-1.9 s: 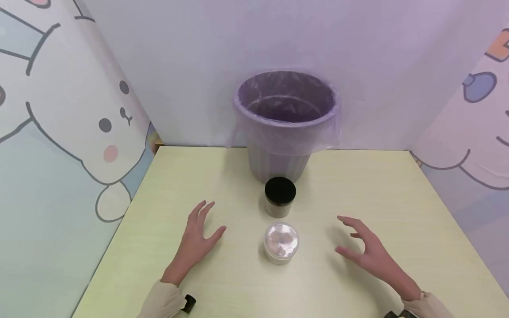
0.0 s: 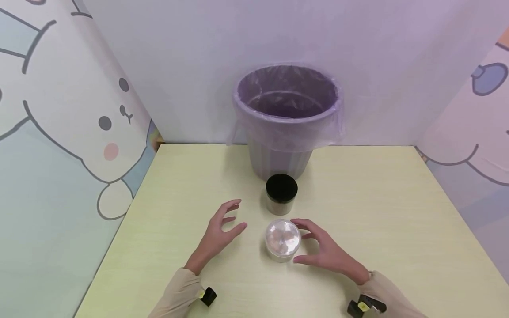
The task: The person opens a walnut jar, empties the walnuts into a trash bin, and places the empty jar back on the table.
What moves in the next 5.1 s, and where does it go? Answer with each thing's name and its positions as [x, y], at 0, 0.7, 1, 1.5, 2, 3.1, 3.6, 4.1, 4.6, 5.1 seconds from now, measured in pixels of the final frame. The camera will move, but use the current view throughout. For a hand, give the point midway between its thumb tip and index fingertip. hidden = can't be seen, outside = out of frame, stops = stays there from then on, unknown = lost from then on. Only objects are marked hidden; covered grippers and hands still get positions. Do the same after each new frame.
clear round jar lid: [282, 238] [282, 239] [283, 239] [281, 236] [278, 236] [273, 240] [267, 235] stops
left hand: [242, 214] [252, 217] [257, 219] [269, 229] [280, 242] [283, 249] [279, 235] [273, 241] [272, 251] [277, 241]
right hand: [294, 243] [284, 246] [286, 246] [287, 243] [286, 241] [283, 246] [278, 238] [281, 240] [281, 243] [280, 244]

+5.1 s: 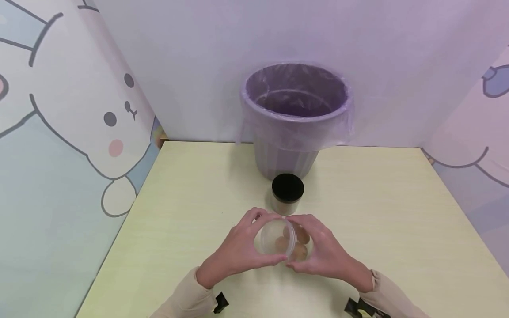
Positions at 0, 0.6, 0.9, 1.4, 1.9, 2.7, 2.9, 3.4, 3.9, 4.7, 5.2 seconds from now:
left hand: [285, 242] [284, 254] [282, 256] [286, 248] [286, 251] [287, 253] [288, 248] [287, 257] [286, 256] [283, 259] [280, 261]

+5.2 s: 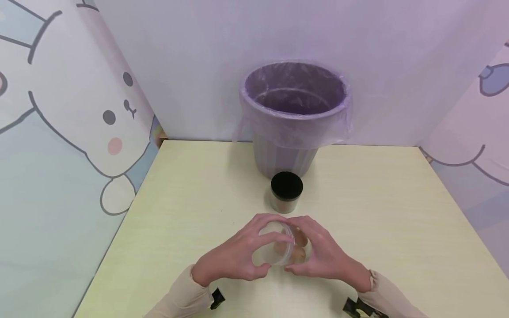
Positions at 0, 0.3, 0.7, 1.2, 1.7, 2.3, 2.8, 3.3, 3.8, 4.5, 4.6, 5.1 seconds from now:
clear plastic jar: [290, 244] [291, 244] [291, 243] [291, 241] [293, 240] [296, 239] [300, 237] [303, 237] [307, 234] [309, 231] [310, 230] [321, 221]
clear round jar lid: [274, 243] [272, 242] [269, 240] [263, 238] [256, 236] [253, 236] [253, 237] [253, 238] [252, 242] stops
bunch of walnuts: [293, 245] [293, 244] [295, 243] [296, 242] [297, 241] [301, 240] [304, 238] [306, 237] [310, 235] [313, 231] [314, 230] [324, 221]
left hand: [279, 258] [283, 252] [280, 244] [274, 241] [268, 239] [264, 238] [264, 240] [263, 240] [261, 245] [260, 247] [260, 247] [259, 239]

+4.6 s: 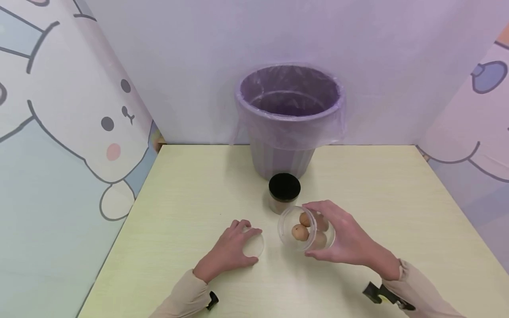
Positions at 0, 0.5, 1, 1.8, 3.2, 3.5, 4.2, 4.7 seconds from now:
clear plastic jar: [306, 230] [317, 221] [328, 214] [345, 194] [362, 154] [364, 148] [365, 131] [366, 118]
bunch of walnuts: [310, 230] [320, 221] [331, 214] [347, 195] [365, 156] [366, 150] [367, 132] [369, 121]
left hand: [259, 249] [257, 241] [251, 223] [240, 192] [230, 140] [231, 133] [242, 114] [258, 112]
right hand: [307, 234] [317, 226] [330, 219] [349, 198] [368, 158] [369, 151] [369, 134] [369, 122]

